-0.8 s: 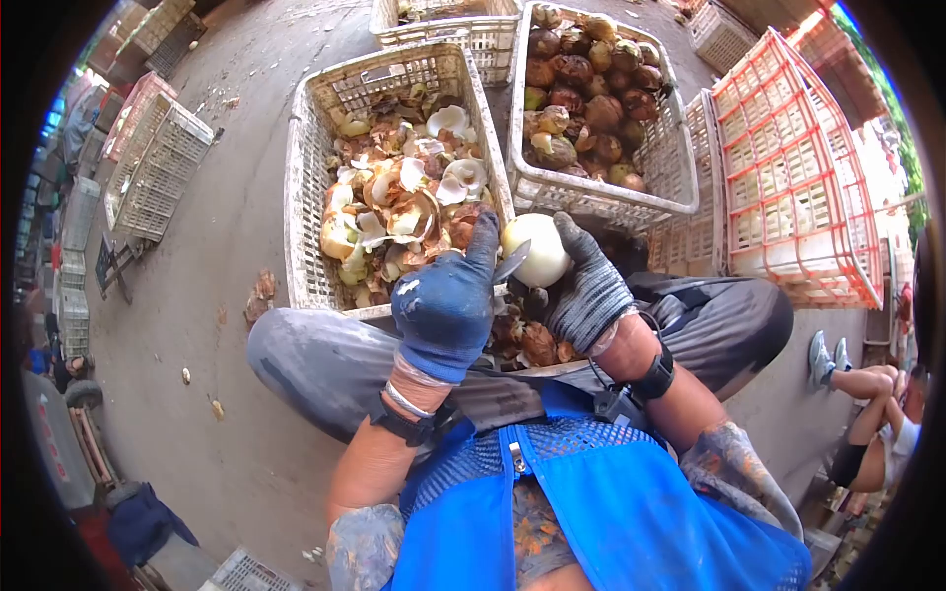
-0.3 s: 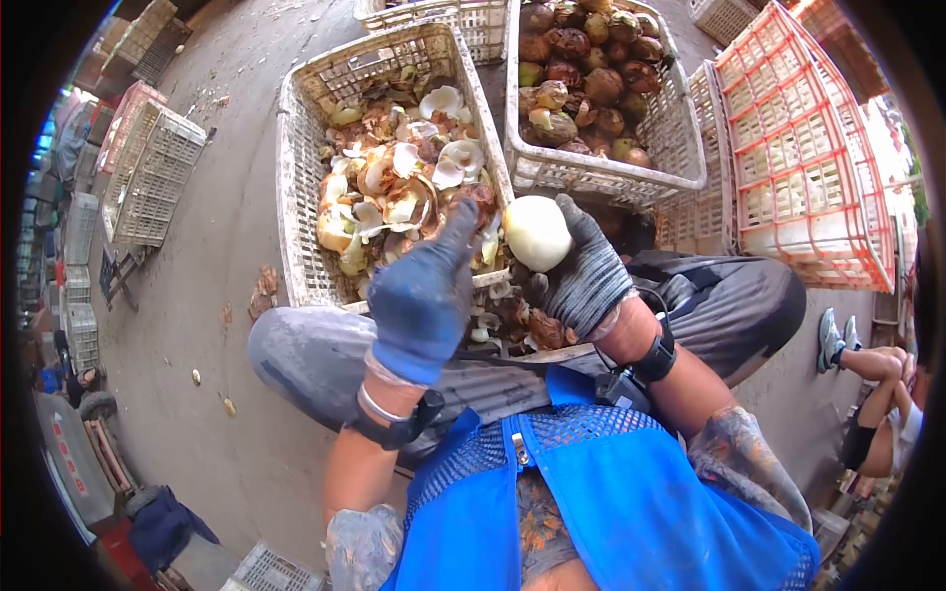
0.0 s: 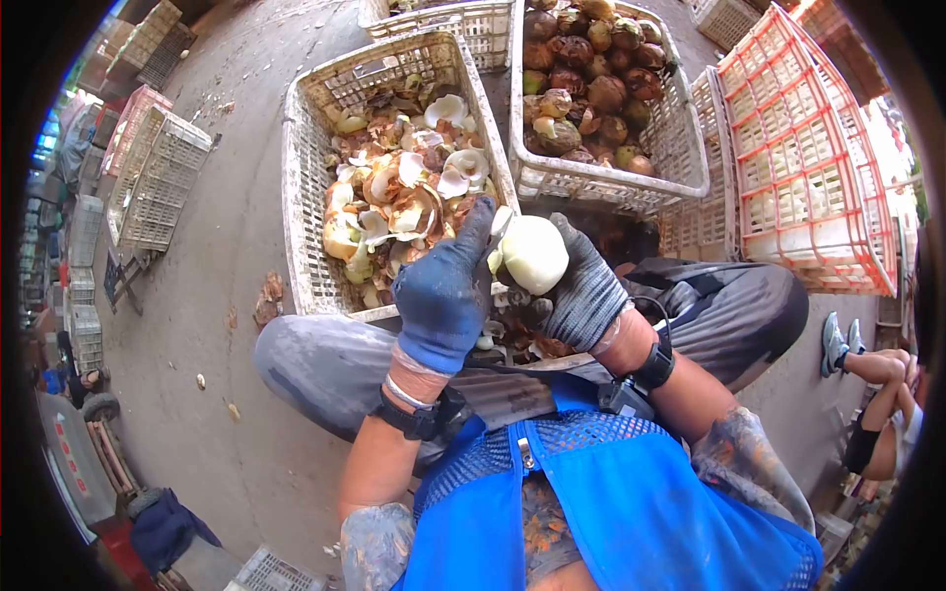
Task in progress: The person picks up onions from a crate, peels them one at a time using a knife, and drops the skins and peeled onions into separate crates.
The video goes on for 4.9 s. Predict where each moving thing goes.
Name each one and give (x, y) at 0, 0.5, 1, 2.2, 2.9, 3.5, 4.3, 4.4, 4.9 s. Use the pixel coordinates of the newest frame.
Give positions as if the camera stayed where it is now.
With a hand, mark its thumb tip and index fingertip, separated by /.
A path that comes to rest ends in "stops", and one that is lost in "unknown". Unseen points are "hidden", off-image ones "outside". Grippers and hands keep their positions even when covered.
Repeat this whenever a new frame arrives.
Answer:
curved knife: (492, 266) (500, 256) (507, 236) (462, 278) (456, 246) (502, 288) (446, 210) (383, 185) (388, 230)
white peeled onion: (534, 253) (544, 245) (534, 260) (513, 302) (534, 260) (543, 265) (516, 311) (528, 315) hidden
white onion peel piece: hidden hidden hidden (494, 247) (465, 224) stops
left hand: (479, 252)/(485, 201) (476, 263)/(492, 208) (506, 251)/(500, 223) (457, 288)/(467, 261) (495, 264)/(502, 243) (481, 300)/(494, 252) (457, 240)/(460, 224) (423, 213)/(420, 194) (389, 265)/(383, 233)
right hand: (561, 219)/(516, 225) (569, 215)/(520, 224) (549, 233)/(509, 236) (506, 313)/(503, 250) (553, 242)/(522, 212) (540, 274)/(536, 221) (516, 347)/(495, 246) (522, 351)/(506, 249) (801, 121)/(760, 103)

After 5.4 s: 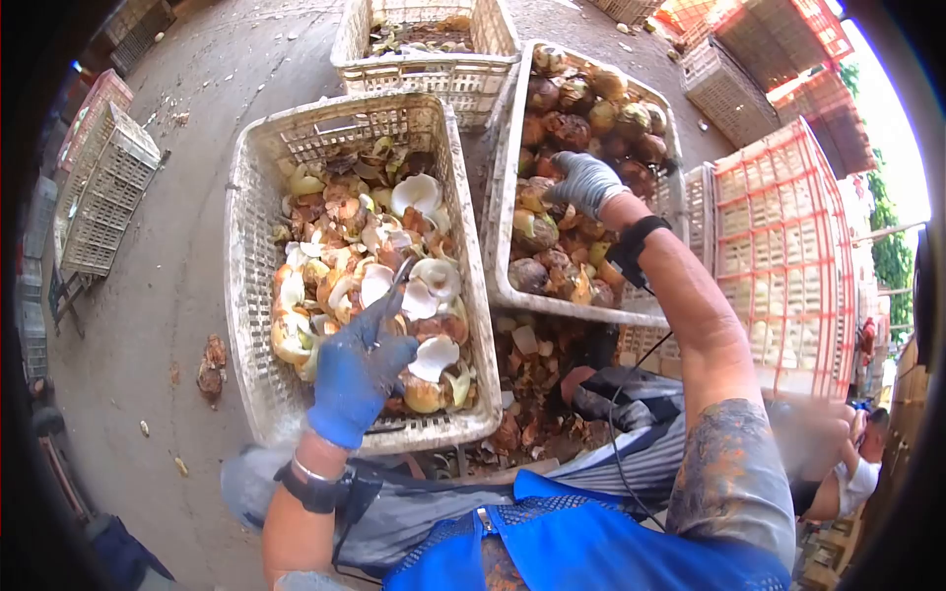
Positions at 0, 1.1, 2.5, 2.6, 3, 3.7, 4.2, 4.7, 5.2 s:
curved knife: (395, 291) (478, 448) (471, 473) (470, 474) (539, 491) (315, 365) (335, 323) (352, 319) (514, 503)
brown-skinned onion: hidden (553, 450) (558, 483) (538, 471) (523, 465) hidden hidden (526, 413) (551, 429)
left hand: (403, 343)/(396, 300) (523, 514)/(514, 439) (405, 456)/(391, 412) (440, 485)/(433, 452) (472, 497)/(477, 460) (376, 408)/(353, 349) (376, 362)/(369, 325) (379, 371)/(379, 328) (462, 499)/(489, 468)
right hand: (547, 194)/(556, 163) (547, 509)/(582, 372) (548, 530)/(587, 405) (531, 511)/(574, 388) (502, 506)/(551, 397) (552, 387)/(546, 367) (481, 452)/(462, 433) (522, 428)/(506, 410) (577, 378)/(533, 394)

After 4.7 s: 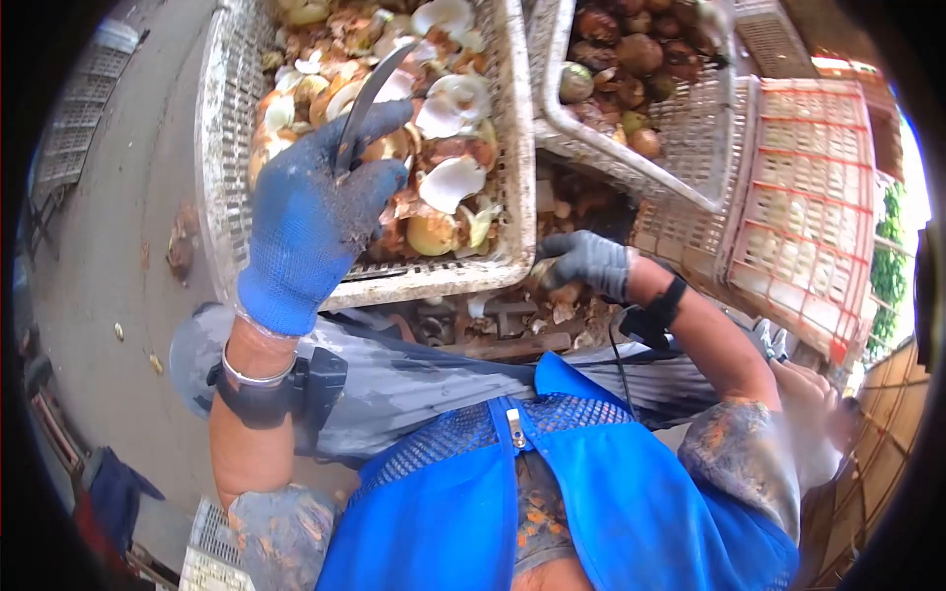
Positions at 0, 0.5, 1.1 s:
curved knife: (364, 100) (576, 372) (559, 345)
brown-skinned onion: (550, 272) (618, 276) (631, 334)
left hand: (394, 172)/(399, 118) (501, 364)/(561, 311) (505, 353)/(555, 300)
right hand: (546, 288)/(525, 267) (672, 205)/(598, 227) (628, 366)/(629, 261)

